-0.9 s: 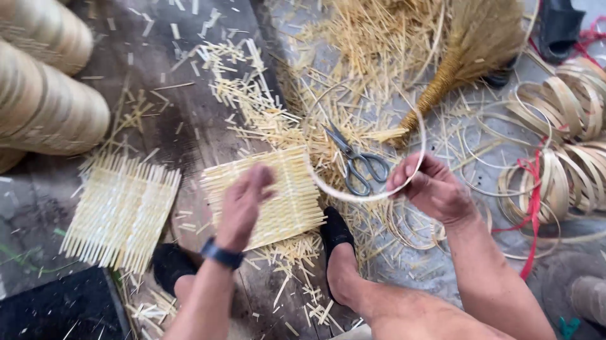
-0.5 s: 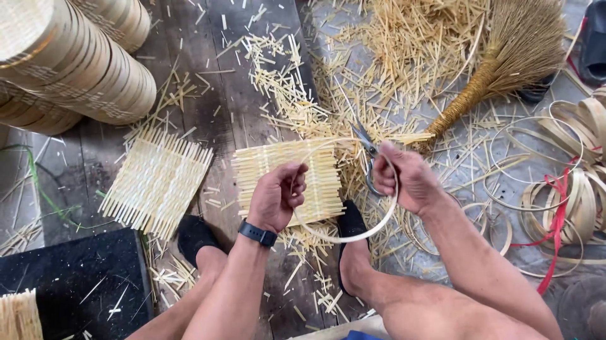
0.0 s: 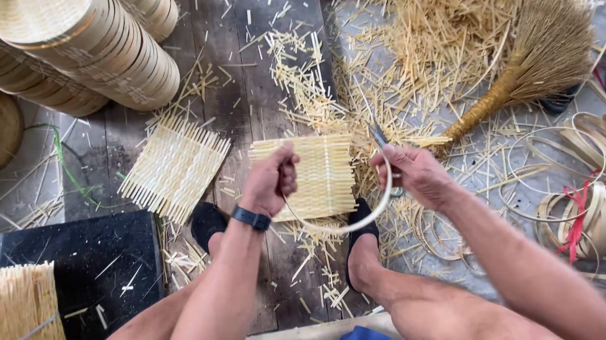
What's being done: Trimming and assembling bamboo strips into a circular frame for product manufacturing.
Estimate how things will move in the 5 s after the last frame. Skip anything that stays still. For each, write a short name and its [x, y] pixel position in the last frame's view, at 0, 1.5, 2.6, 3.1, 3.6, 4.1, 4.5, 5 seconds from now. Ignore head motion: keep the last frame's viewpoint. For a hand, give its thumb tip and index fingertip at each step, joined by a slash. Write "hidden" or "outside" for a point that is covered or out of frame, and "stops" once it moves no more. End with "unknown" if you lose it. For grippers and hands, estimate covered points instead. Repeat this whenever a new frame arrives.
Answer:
thin bamboo ring: [335, 184] [310, 179] [313, 176] [313, 179] [314, 181] [311, 178] [307, 174] [308, 158]
woven bamboo mat: [305, 178] [305, 178] [309, 173] [310, 175] [313, 176] [311, 174] [308, 170] [309, 158]
left hand: [289, 149]/[290, 165] [275, 178]/[268, 174] [304, 145]/[303, 132] [302, 143]/[304, 137] [304, 144]/[305, 146] [299, 141]/[301, 141] [299, 137]/[299, 141] [312, 146]/[304, 123]
right hand: [384, 151]/[378, 167] [341, 166]/[344, 164] [309, 210]/[310, 213] [313, 209]/[315, 203] [314, 216]/[311, 229] [317, 204]/[327, 215] [311, 138]/[312, 141] [423, 118]/[428, 126]

